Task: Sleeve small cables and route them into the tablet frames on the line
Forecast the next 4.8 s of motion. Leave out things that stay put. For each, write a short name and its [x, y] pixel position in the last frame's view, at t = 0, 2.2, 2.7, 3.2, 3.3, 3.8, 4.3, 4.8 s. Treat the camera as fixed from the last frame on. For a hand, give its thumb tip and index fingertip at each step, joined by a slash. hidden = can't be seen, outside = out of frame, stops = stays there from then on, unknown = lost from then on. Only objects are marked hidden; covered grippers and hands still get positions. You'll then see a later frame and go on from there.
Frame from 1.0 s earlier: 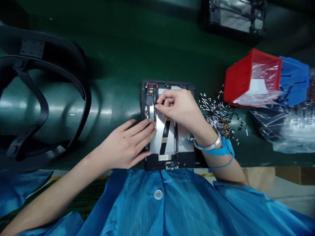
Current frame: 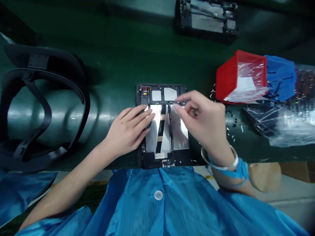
black tablet frame with silver panels: [208, 18] [181, 8] [185, 10] [155, 105] [150, 122] [164, 127] stops
thin black cable: hidden hidden hidden hidden hidden [211, 140] [219, 125] [197, 109]
left hand: [146, 127]/[156, 115] [162, 16]/[157, 5] [165, 12]/[171, 5] unknown
right hand: [175, 107]/[175, 104] [258, 124]/[246, 127] [242, 116]/[238, 116] [239, 114]/[233, 117] [245, 114]/[239, 116] [237, 133]/[231, 136] [225, 129]/[222, 127] [276, 82]/[264, 78]

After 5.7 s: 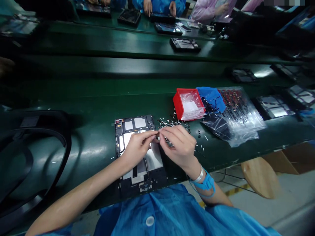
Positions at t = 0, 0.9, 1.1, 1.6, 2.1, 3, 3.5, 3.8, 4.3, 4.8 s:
thin black cable: [158, 134] [163, 140] [161, 145] [116, 151] [115, 150] [103, 171] [98, 177] [114, 154] [115, 148] [117, 147]
left hand: [155, 136]/[162, 134] [162, 142]/[167, 141] [155, 148]/[161, 144] [102, 171]/[106, 160] [110, 169]/[117, 158] [109, 169]/[118, 165] [108, 168]/[121, 168] [105, 170]/[107, 171] [111, 169]/[117, 158] [116, 167]/[120, 154]
right hand: [165, 132]/[159, 131] [173, 137]/[164, 137] [168, 138]/[160, 141] [119, 148]/[119, 144] [119, 145]/[122, 144] [117, 178]/[112, 182] [116, 186]/[107, 194] [118, 148]/[128, 149] [115, 143]/[126, 142] [120, 143]/[126, 142]

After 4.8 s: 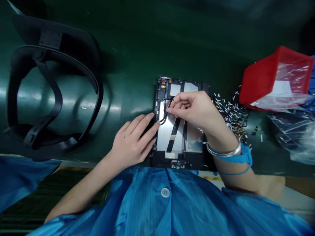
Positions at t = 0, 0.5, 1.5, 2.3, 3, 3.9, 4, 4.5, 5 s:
black tablet frame with silver panels: [180, 123] [180, 123] [180, 123] [180, 123] [177, 127] outside outside stops
thin black cable: [165, 115] [165, 114] [169, 108] [169, 108] [169, 108] hidden hidden hidden hidden
thin black cable: hidden hidden hidden hidden hidden hidden hidden [258, 122] [254, 115]
left hand: [153, 137]/[159, 124] [158, 138]/[161, 123] [160, 135]/[166, 124] [160, 128]/[168, 118] [150, 148]/[151, 123] outside [169, 15]/outside [258, 129]/[242, 133] [246, 121]/[249, 126]
right hand: [163, 110]/[169, 111] [167, 109]/[168, 110] [180, 108]/[177, 106] [176, 99]/[175, 96] [195, 137]/[192, 126] [264, 123]/[254, 125] [270, 124]/[260, 127] [276, 125]/[267, 121] [265, 116]/[258, 116]

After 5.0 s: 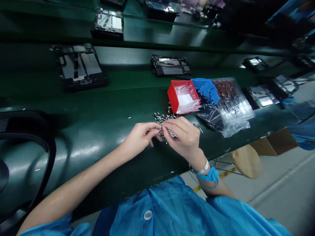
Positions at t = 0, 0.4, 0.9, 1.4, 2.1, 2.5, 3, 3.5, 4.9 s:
black tablet frame with silver panels: [171, 66] [171, 66] [171, 66] [171, 66] [171, 66] [171, 66] [148, 64] [144, 64] [136, 146]
thin black cable: [162, 127] [159, 125] [158, 127] [156, 126] [154, 124] [156, 120] [168, 112] [170, 122] [112, 149]
left hand: [160, 131]/[166, 133] [157, 128]/[163, 132] [156, 126]/[158, 132] [155, 128]/[163, 127] [151, 126]/[156, 128] [160, 128]/[159, 132] [134, 80]/[122, 63] [131, 68]/[122, 61] [102, 193]/[110, 185]
right hand: [165, 126]/[162, 127] [162, 126]/[159, 128] [166, 120]/[163, 122] [158, 126]/[155, 127] [187, 97]/[182, 98] [161, 121]/[154, 120] [173, 116]/[169, 112] [174, 119]/[170, 116] [109, 145]/[111, 142]

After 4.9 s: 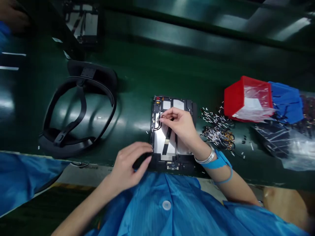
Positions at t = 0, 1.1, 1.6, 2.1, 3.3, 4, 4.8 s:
black tablet frame with silver panels: [173, 134] [173, 134] [173, 134] [173, 134] [173, 134] [173, 133] [185, 44]
thin black cable: [160, 124] [161, 122] [160, 120] [161, 119] [160, 118] [161, 122] hidden
left hand: [149, 157]/[155, 154] [155, 145]/[159, 130] [157, 145]/[161, 131] [158, 145]/[161, 131] [159, 145]/[161, 131] [152, 151]/[154, 133] [170, 55]/[162, 41]
right hand: [159, 120]/[161, 118] [161, 118]/[162, 119] [160, 118]/[161, 119] [160, 118]/[162, 119] [164, 115]/[163, 115] [190, 144]/[195, 132] [225, 122]/[218, 125]

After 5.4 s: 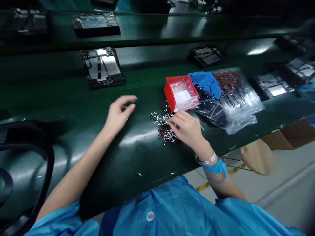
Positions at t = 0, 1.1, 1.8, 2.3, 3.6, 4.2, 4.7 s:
black tablet frame with silver panels: [207, 55] [207, 55] [207, 55] [207, 55] [200, 47] [165, 96] [113, 170]
thin black cable: [167, 123] [153, 125] [150, 125] [153, 125] [193, 110] [197, 109] [190, 117]
left hand: [136, 104]/[137, 100] [152, 122]/[153, 117] [152, 123]/[153, 110] [156, 123]/[156, 111] [180, 46]/[178, 50] unknown
right hand: [171, 120]/[168, 125] [182, 102]/[179, 100] [187, 98]/[182, 98] [156, 125]/[153, 125] [197, 116]/[193, 111] [202, 112]/[196, 113] [192, 115]/[190, 117]

